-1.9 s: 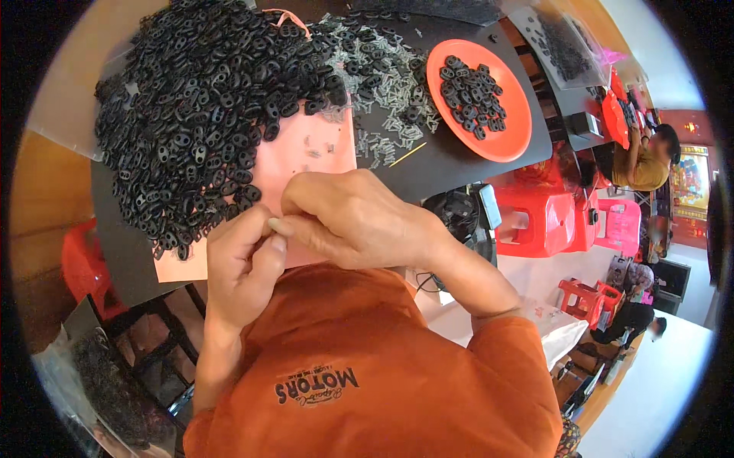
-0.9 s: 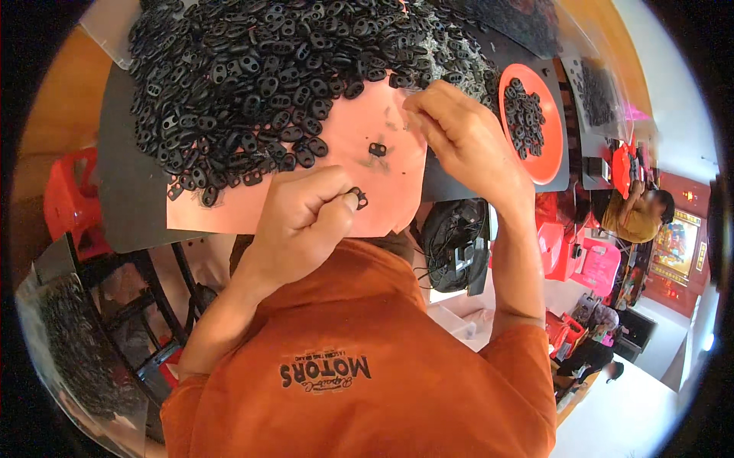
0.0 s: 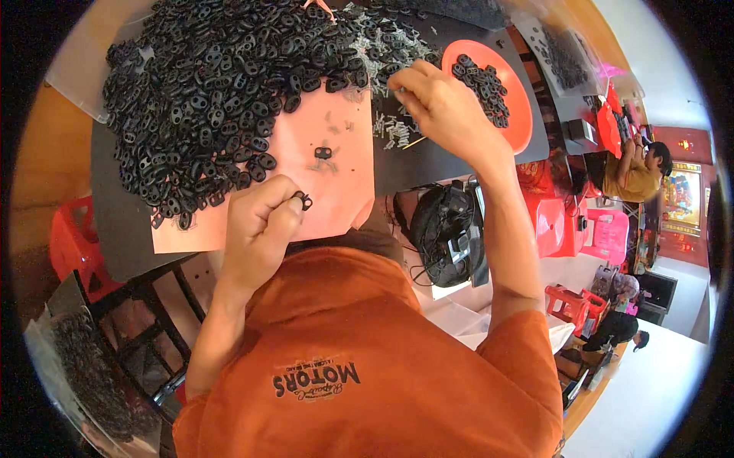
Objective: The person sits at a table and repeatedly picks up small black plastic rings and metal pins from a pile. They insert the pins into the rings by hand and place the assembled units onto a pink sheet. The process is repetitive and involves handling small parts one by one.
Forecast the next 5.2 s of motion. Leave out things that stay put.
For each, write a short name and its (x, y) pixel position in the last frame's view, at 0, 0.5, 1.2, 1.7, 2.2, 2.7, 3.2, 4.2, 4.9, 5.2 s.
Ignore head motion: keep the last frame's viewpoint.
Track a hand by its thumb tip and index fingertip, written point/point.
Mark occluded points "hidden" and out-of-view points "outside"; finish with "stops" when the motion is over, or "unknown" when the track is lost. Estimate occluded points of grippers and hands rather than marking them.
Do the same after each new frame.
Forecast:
black plastic two-hole insert: (303, 200) (305, 203) (304, 197) (300, 184) (298, 178) (302, 177) (303, 181) stops
left hand: (295, 203)/(288, 220) (296, 204)/(287, 221) (295, 199)/(283, 217) (291, 191)/(298, 206) (292, 185)/(292, 206) (292, 186)/(293, 203) (291, 187)/(301, 201) (289, 186)/(309, 178) (290, 188)/(309, 185) (289, 189)/(309, 184)
right hand: (406, 91)/(403, 87) (411, 96)/(406, 89) (403, 94)/(408, 88) (322, 147)/(315, 135) (292, 136)/(318, 163) (290, 146)/(311, 168) (284, 160)/(307, 171) (282, 162)/(298, 170) (276, 165)/(298, 174) (278, 166)/(304, 174)

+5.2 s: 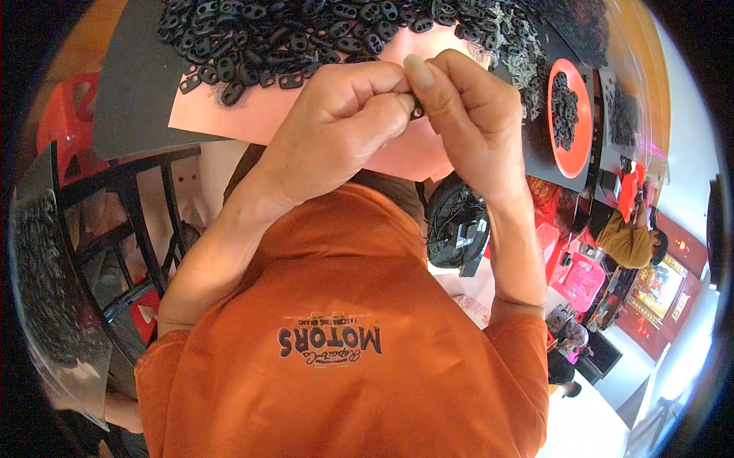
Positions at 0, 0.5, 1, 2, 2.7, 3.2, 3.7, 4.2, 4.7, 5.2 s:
black oval plastic housing: hidden hidden hidden hidden (424, 42) (424, 47) (421, 50) (415, 77) (405, 90) (404, 86)
left hand: (404, 106)/(419, 111) (402, 100)/(392, 128) (404, 102)/(396, 129) (402, 102)/(395, 128) (398, 110)/(390, 132) (396, 114)/(385, 135) (396, 113)/(374, 135) (393, 108)/(385, 132) (395, 102)/(397, 126) (393, 107)/(394, 132)
right hand: (407, 75)/(421, 99) (425, 95)/(426, 101) (424, 89)/(418, 111) (417, 99)/(425, 92) (440, 34)/(434, 25) (445, 47)/(444, 40) (427, 52)/(437, 46) (419, 65)/(426, 81) (412, 82)/(397, 78) (414, 83)/(398, 76)

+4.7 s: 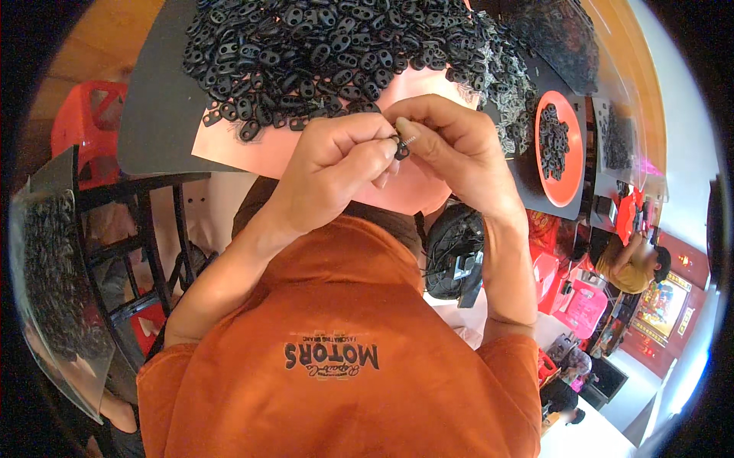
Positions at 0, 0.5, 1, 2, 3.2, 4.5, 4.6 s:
black oval plastic housing: (398, 134) (396, 131) (399, 139) (416, 141) (398, 141) (424, 151) (423, 151)
small metal spring: (411, 140) (410, 143) (409, 144) (405, 146) (394, 136) (410, 159) (410, 159)
left hand: (388, 146)/(390, 167) (386, 150)/(387, 172) (383, 146)/(384, 172) (382, 151)/(387, 169) (373, 139)/(380, 163) (393, 155)/(387, 179) (394, 155)/(388, 178)
right hand: (404, 127)/(392, 123) (405, 129)/(392, 122) (404, 132)/(398, 130) (428, 121)/(418, 150) (407, 132)/(396, 140) (437, 135)/(424, 156) (436, 136)/(424, 157)

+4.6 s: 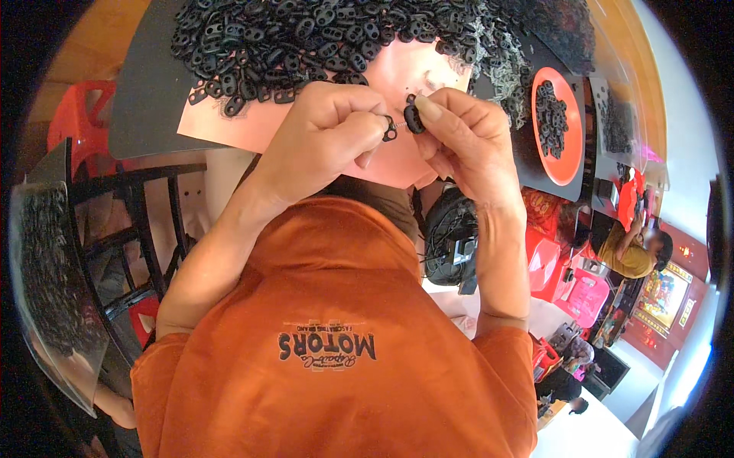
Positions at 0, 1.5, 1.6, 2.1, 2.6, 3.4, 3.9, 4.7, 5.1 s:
black plastic two-hole insert: (389, 129) (396, 118) (395, 117) (392, 115) (397, 127) (401, 127) (400, 130) stops
black oval plastic housing: (413, 119) (407, 113) (405, 112) (402, 106) (402, 132) (404, 135) (401, 138) (399, 135) (399, 142)
left hand: (381, 122)/(376, 147) (394, 122)/(381, 142) (391, 120)/(384, 141) (383, 106)/(374, 134) (396, 109)/(384, 139) (392, 118)/(396, 137) (387, 119)/(365, 146) (384, 124)/(355, 147) (387, 127)/(375, 148)
right hand: (425, 102)/(415, 126) (413, 103)/(410, 122) (411, 103)/(409, 122) (382, 134)/(399, 91) (396, 149)/(402, 105) (400, 149)/(405, 112) (389, 152)/(410, 124) (375, 155)/(402, 133) (392, 169)/(411, 121)

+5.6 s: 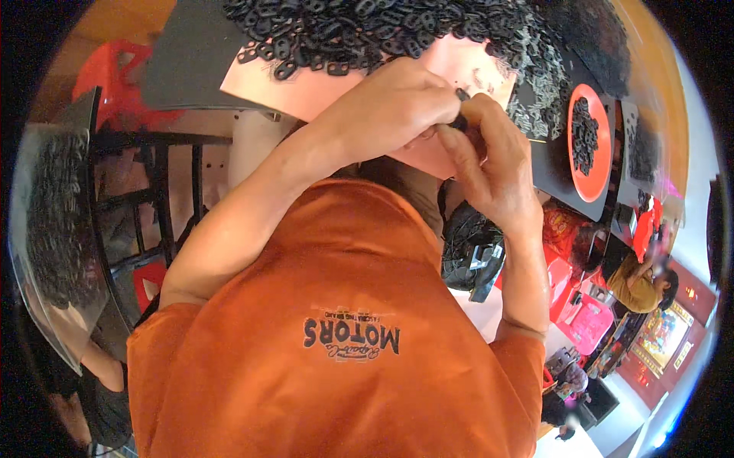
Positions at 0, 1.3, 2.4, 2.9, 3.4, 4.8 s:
black plastic two-hole insert: (462, 95) (462, 95) (456, 69) (461, 66) hidden (437, 105)
left hand: (456, 109)/(426, 130) (484, 367)/(474, 358) (436, 198)/(395, 198) (441, 130)/(424, 147) (450, 66)/(452, 86) (424, 103)/(406, 124)
right hand: (442, 136)/(448, 112) (241, 233)/(238, 230) (469, 80)/(470, 67) (470, 75)/(471, 73) (462, 87)/(464, 69) (493, 87)/(493, 80)

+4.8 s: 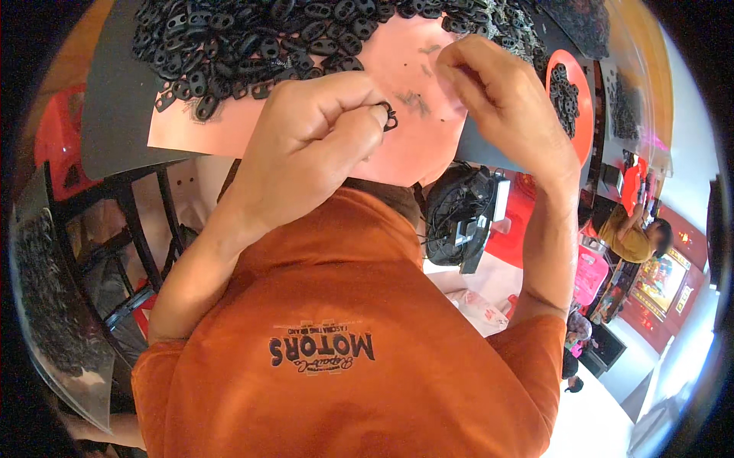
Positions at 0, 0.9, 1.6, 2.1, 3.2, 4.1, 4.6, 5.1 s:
black plastic two-hole insert: (388, 116) (373, 109) (372, 110) (382, 106) (388, 117) (393, 114) stops
small metal spring: hidden hidden hidden (427, 50) hidden hidden (419, 51) (425, 70)
left hand: (373, 113)/(354, 141) (371, 103)/(375, 119) (371, 101)/(375, 124) (384, 99)/(385, 118) (384, 109)/(377, 133) (391, 110)/(407, 108) (397, 107)/(393, 128) (395, 106)/(392, 126)
right hand: (458, 72)/(458, 63) (444, 102)/(456, 94) (445, 80)/(446, 73) (441, 55)/(442, 87) (394, 81)/(398, 112) (403, 86)/(417, 110) (419, 71)/(431, 108) (438, 67)/(437, 105)

